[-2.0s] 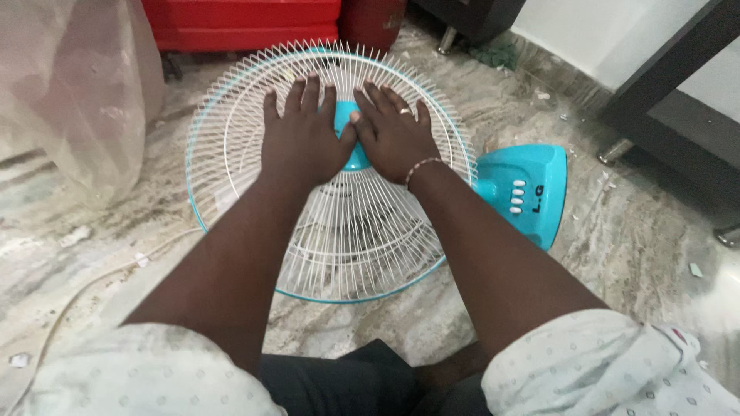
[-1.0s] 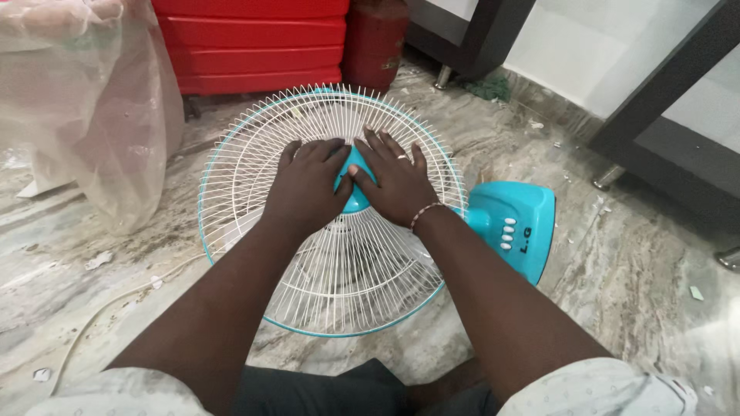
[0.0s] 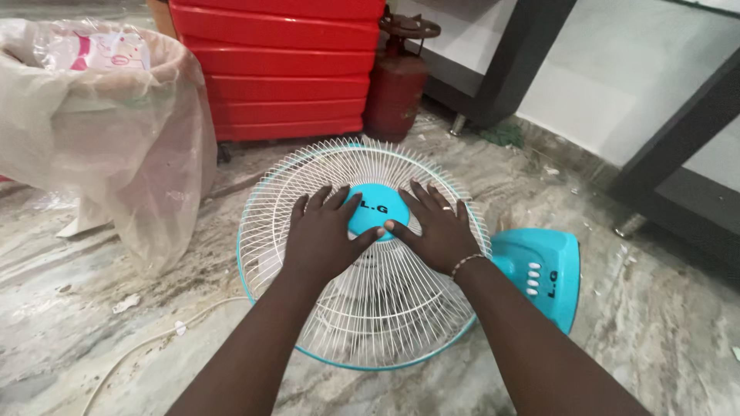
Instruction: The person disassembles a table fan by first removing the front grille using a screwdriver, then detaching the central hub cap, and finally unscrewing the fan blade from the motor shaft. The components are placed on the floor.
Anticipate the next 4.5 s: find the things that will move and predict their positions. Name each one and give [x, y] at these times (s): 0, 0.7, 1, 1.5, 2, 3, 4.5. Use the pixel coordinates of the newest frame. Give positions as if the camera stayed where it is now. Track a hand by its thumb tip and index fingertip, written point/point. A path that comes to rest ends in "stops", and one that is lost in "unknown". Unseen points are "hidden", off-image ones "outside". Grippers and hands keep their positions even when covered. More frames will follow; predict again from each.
turquoise table fan with white wire grille: [372, 246] [371, 239] [372, 241] [370, 236] [377, 234] [385, 234] [422, 227]
yellow-handled screwdriver: hidden [280, 281] [266, 262] [239, 227] [245, 199] [249, 234] [293, 235]
left hand: [383, 233]/[358, 193] [252, 252]/[250, 251] [286, 281]/[274, 271] [223, 213]/[247, 217] [263, 198]/[263, 205] [271, 229]/[264, 234] [356, 230]/[309, 228]
right hand: [388, 228]/[403, 191] [392, 215]/[403, 184] [394, 214]/[404, 185] [397, 211]/[408, 180] [500, 227]/[497, 218] [509, 214]/[494, 223] [462, 197]/[475, 176]

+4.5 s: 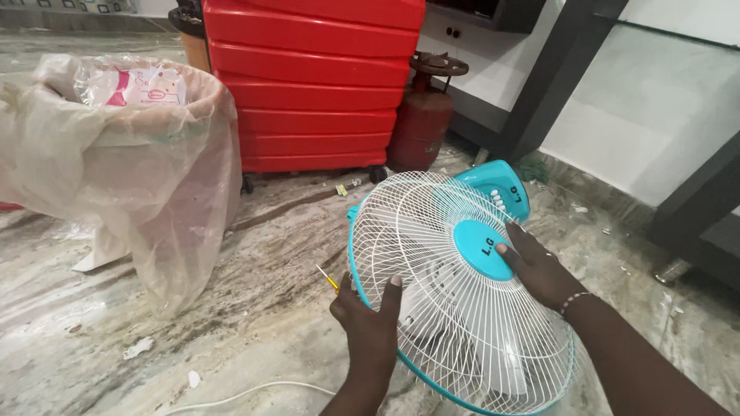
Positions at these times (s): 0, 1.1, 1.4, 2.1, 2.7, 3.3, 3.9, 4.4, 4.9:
turquoise table fan with white wire grille: [462, 277] [455, 275] [461, 279] [469, 277] [474, 269] [497, 262] [488, 264] [485, 265] [481, 266]
yellow-handled screwdriver: [333, 284] [332, 251] [337, 247] [367, 219] [354, 254] [388, 214] [375, 268] [384, 261] [384, 259]
left hand: [398, 280]/[346, 276] [385, 251]/[357, 251] [388, 247]/[357, 241] [434, 233]/[376, 217] [408, 259]/[360, 252] [446, 230]/[390, 219] [377, 279]/[371, 261] [384, 273]/[380, 257] [385, 271]/[384, 261]
right hand: [502, 246]/[512, 225] [413, 243]/[424, 206] [419, 248]/[429, 212] [443, 234]/[452, 206] [420, 251]/[426, 214] [461, 229]/[467, 200] [456, 226]/[460, 199] stops

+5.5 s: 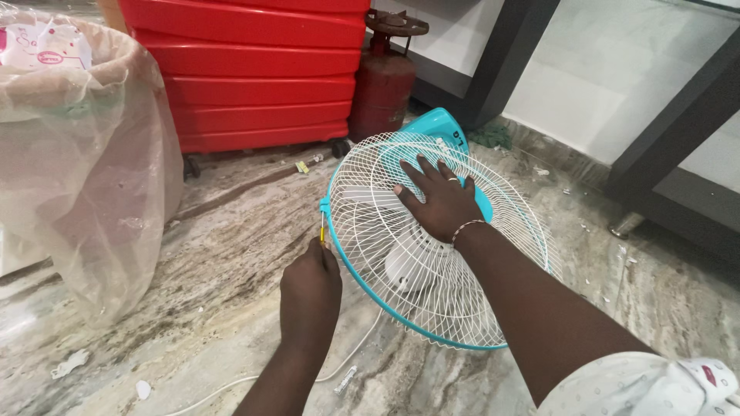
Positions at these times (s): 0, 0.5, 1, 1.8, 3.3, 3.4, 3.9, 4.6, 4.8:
yellow-handled screwdriver: [323, 235] [320, 236] [320, 235] [316, 236] [312, 226] stops
left hand: [328, 249]/[326, 252] [327, 249]/[324, 252] [326, 248]/[323, 253] [312, 237]/[326, 246] [311, 225]/[308, 236] [309, 225]/[314, 241] [318, 229]/[305, 234] [311, 224]/[307, 240] [307, 229]/[301, 239]

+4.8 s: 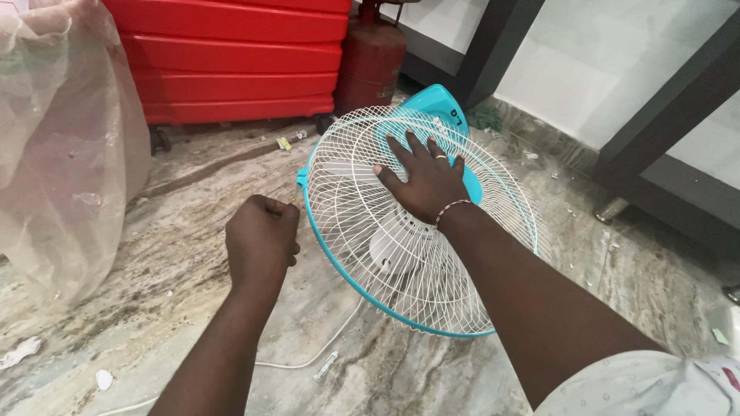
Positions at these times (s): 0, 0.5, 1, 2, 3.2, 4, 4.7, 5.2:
turquoise table fan with white wire grille: [421, 214] [421, 214] [422, 213] [463, 212] [545, 203] [542, 195] [549, 197] [557, 200]
yellow-handled screwdriver: [291, 205] [292, 207] [294, 203] [325, 197] [496, 180] [618, 165] [561, 189] [558, 192]
left hand: [290, 207]/[284, 217] [287, 203]/[300, 218] [292, 208]/[295, 227] [348, 200]/[351, 191] [480, 149]/[453, 152] [522, 197]/[523, 132] [501, 174]/[510, 141] [509, 177]/[518, 143]
right hand: [375, 171]/[389, 137] [373, 173]/[387, 137] [373, 173]/[389, 137] [469, 170]/[466, 139] [507, 205]/[517, 148] [604, 176]/[647, 131] [562, 200]/[556, 182] [559, 199]/[552, 180]

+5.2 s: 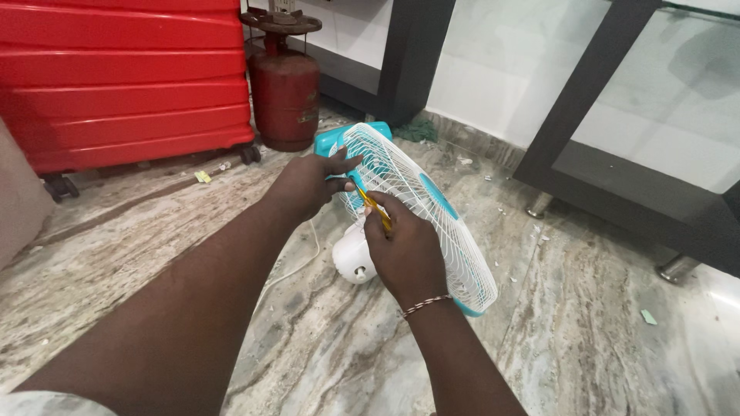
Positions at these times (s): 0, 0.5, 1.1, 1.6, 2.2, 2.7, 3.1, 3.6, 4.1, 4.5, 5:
right hand: [369, 212]/[369, 193] [379, 204]/[366, 207] [367, 205]/[370, 199] [371, 213]/[371, 187] [377, 205]/[365, 210] [371, 199]/[357, 207] [374, 199]/[359, 204] [374, 202]/[358, 203] [372, 197]/[357, 203] [376, 200]/[349, 211] [362, 203]/[366, 212]

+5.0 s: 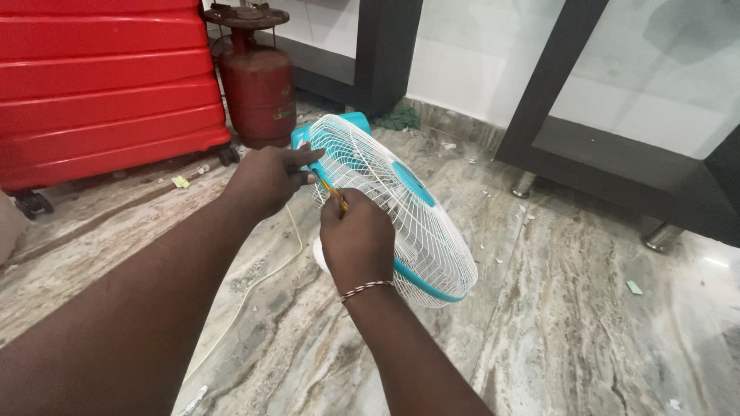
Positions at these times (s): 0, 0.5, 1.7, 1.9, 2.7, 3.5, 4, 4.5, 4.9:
right hand: [330, 196]/[336, 205] [322, 197]/[334, 198] [335, 203]/[333, 183] [330, 199]/[340, 198] [327, 204]/[335, 190] [338, 205]/[321, 198] [324, 202]/[315, 185] [325, 206]/[335, 178] [330, 204]/[325, 183]

